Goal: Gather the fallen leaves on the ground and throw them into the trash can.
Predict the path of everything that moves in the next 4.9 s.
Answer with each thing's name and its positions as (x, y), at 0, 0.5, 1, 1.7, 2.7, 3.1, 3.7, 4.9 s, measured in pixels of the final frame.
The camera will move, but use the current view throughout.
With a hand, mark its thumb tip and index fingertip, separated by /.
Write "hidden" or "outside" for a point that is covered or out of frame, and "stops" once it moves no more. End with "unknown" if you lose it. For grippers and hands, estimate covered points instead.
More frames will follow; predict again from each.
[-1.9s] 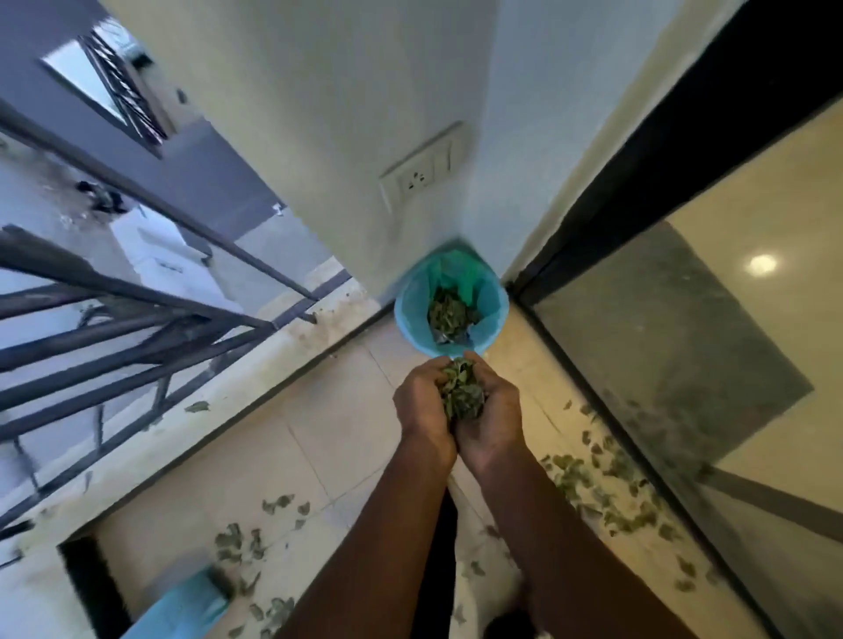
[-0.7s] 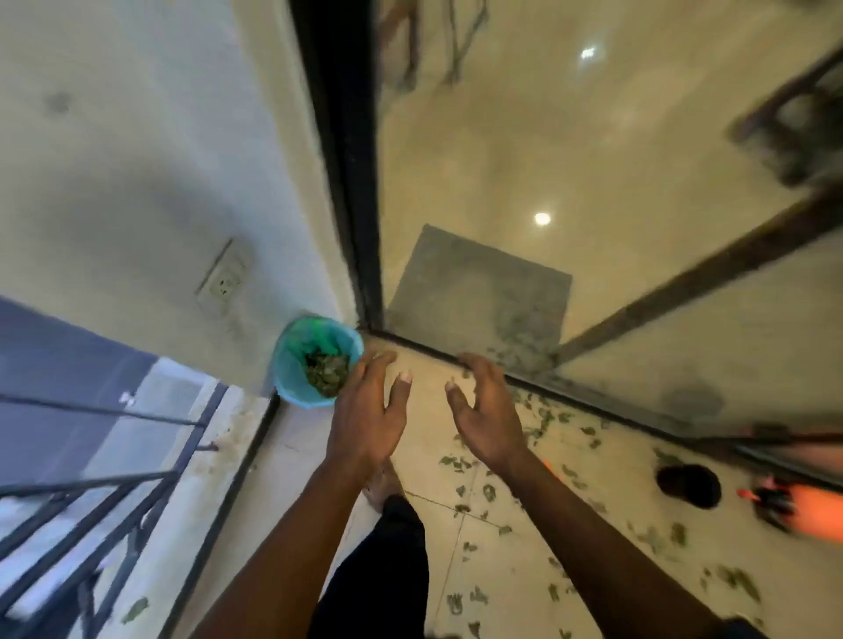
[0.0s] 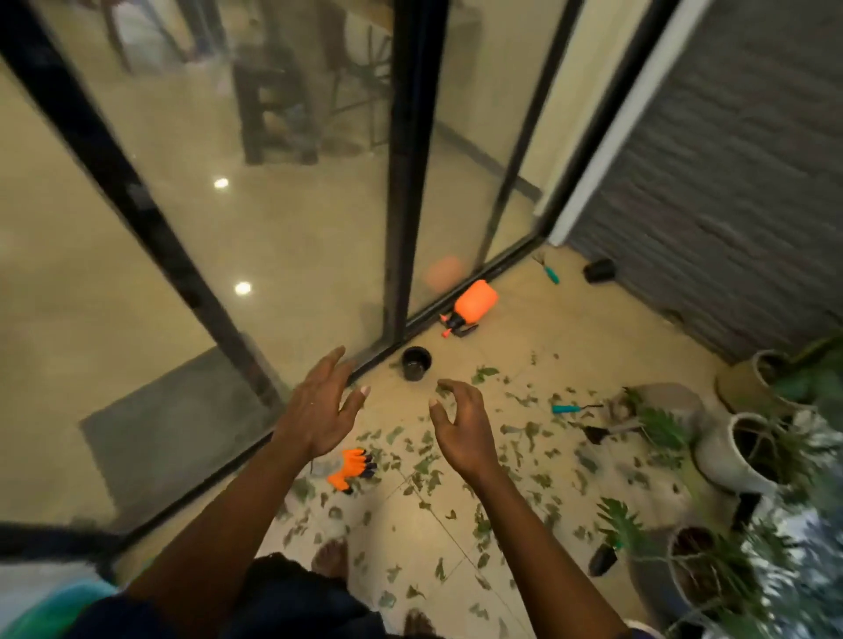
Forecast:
teal-handled hand weeder: (574, 408) (574, 408) (574, 408) (574, 408) (574, 408) (574, 408) (576, 407) (572, 357)
left hand: (364, 384)/(355, 361) (456, 332)/(459, 311) (541, 295)/(538, 274) (583, 260)/(582, 250) (526, 347)/(528, 332) (539, 359)/(538, 341) (554, 355)/(554, 339) (551, 371)/(557, 363)
right hand: (434, 401)/(438, 383) (517, 399)/(529, 388) (590, 371)/(598, 367) (618, 302)/(643, 323) (535, 374)/(551, 373) (550, 378)/(563, 378) (560, 402)/(576, 407) (594, 378)/(605, 381)

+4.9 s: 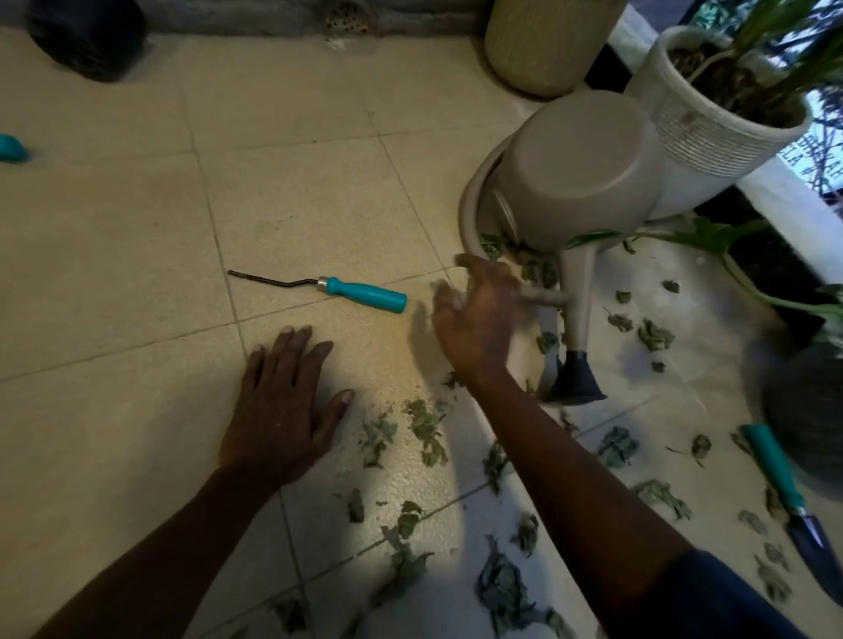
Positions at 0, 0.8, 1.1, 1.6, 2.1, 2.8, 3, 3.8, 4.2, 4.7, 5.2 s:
grey-beige watering can: (566, 198) (520, 115) (418, 106) (408, 122) stops
handful of fallen leaves: hidden hidden hidden hidden (480, 445) (489, 441) (488, 431) (497, 426) (494, 421) (502, 410) (510, 451)
left hand: (346, 391)/(324, 344) (372, 420)/(372, 363) (366, 414)/(362, 356) (392, 404)/(371, 344) (372, 485)/(320, 441) (467, 311)/(507, 271) (447, 293)/(479, 266) (546, 389)/(551, 327) (562, 298)/(567, 257) (524, 399)/(522, 339) (529, 494)/(537, 401)
right hand: (443, 283)/(461, 259) (537, 238)/(545, 236) (462, 212)/(474, 200) (518, 265)/(511, 270) (592, 468)/(613, 448) (549, 408)/(565, 377) (529, 367)/(541, 340) (549, 383)/(575, 356) (561, 395)/(596, 373) (558, 353)/(563, 333) (515, 466)/(536, 414)

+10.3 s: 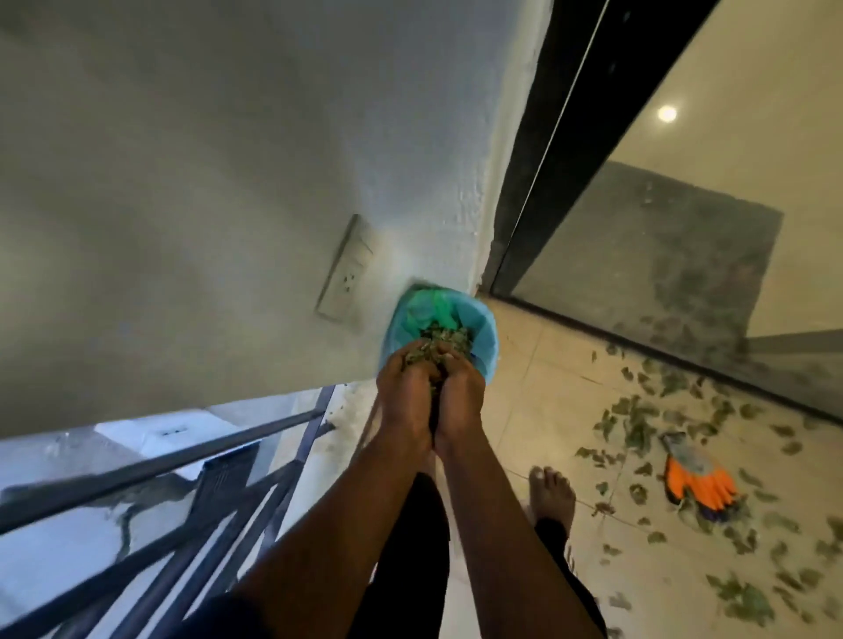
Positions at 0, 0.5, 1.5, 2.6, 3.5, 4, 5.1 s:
handful of fallen leaves: (447, 416) (449, 346) hidden hidden hidden hidden hidden

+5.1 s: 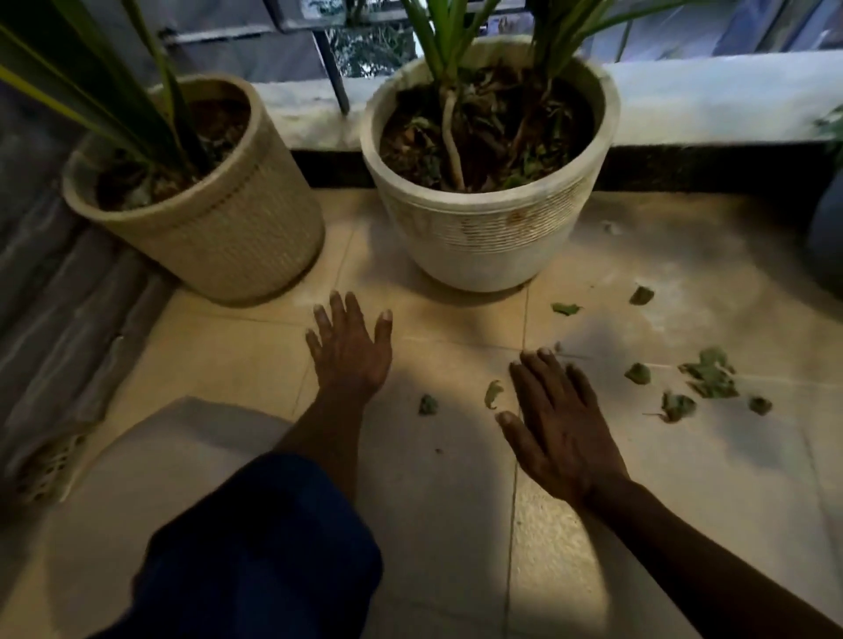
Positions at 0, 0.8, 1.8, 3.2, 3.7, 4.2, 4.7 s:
handful of fallen leaves: (692, 382) (692, 382) (688, 432) (701, 429) (698, 434) (680, 435) (671, 445)
left hand: (384, 312)/(348, 298) (589, 406)/(522, 365) (713, 474)/(730, 394) (686, 468)/(684, 395) (709, 470)/(698, 388) (694, 477)/(685, 385) (692, 504)/(697, 385)
right hand: (504, 408)/(514, 359) (710, 424)/(758, 397) (695, 427)/(743, 377) outside (753, 466)/(783, 412) (727, 463)/(768, 434) (670, 457)/(692, 407)

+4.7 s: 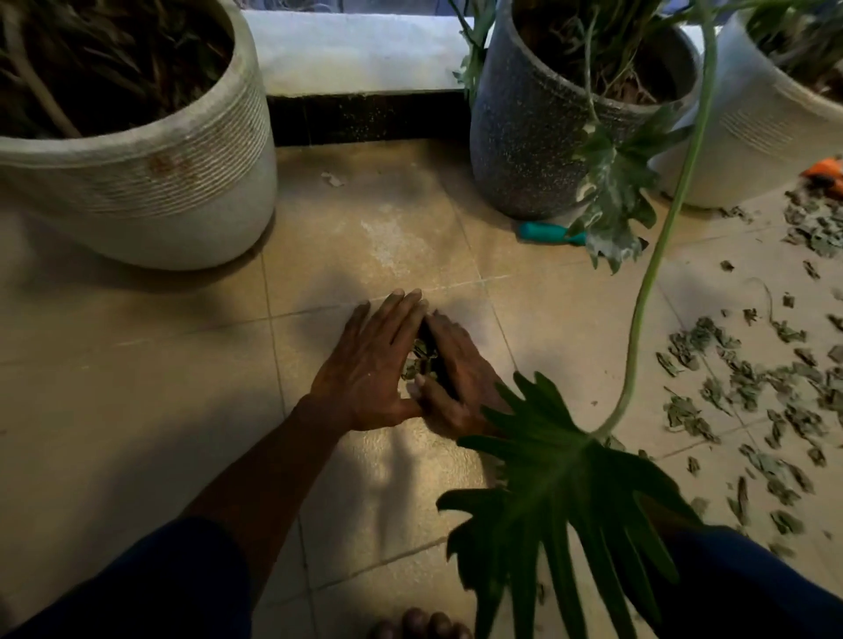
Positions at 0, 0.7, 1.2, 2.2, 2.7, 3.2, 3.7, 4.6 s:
handful of fallen leaves: (419, 358) (428, 344) (348, 414) hidden hidden hidden hidden hidden
left hand: (439, 399)/(420, 302) (402, 341)/(388, 342) (317, 347)/(307, 371) unknown
right hand: (415, 368)/(427, 322) (450, 343)/(460, 359) (335, 387)/(380, 429) unknown

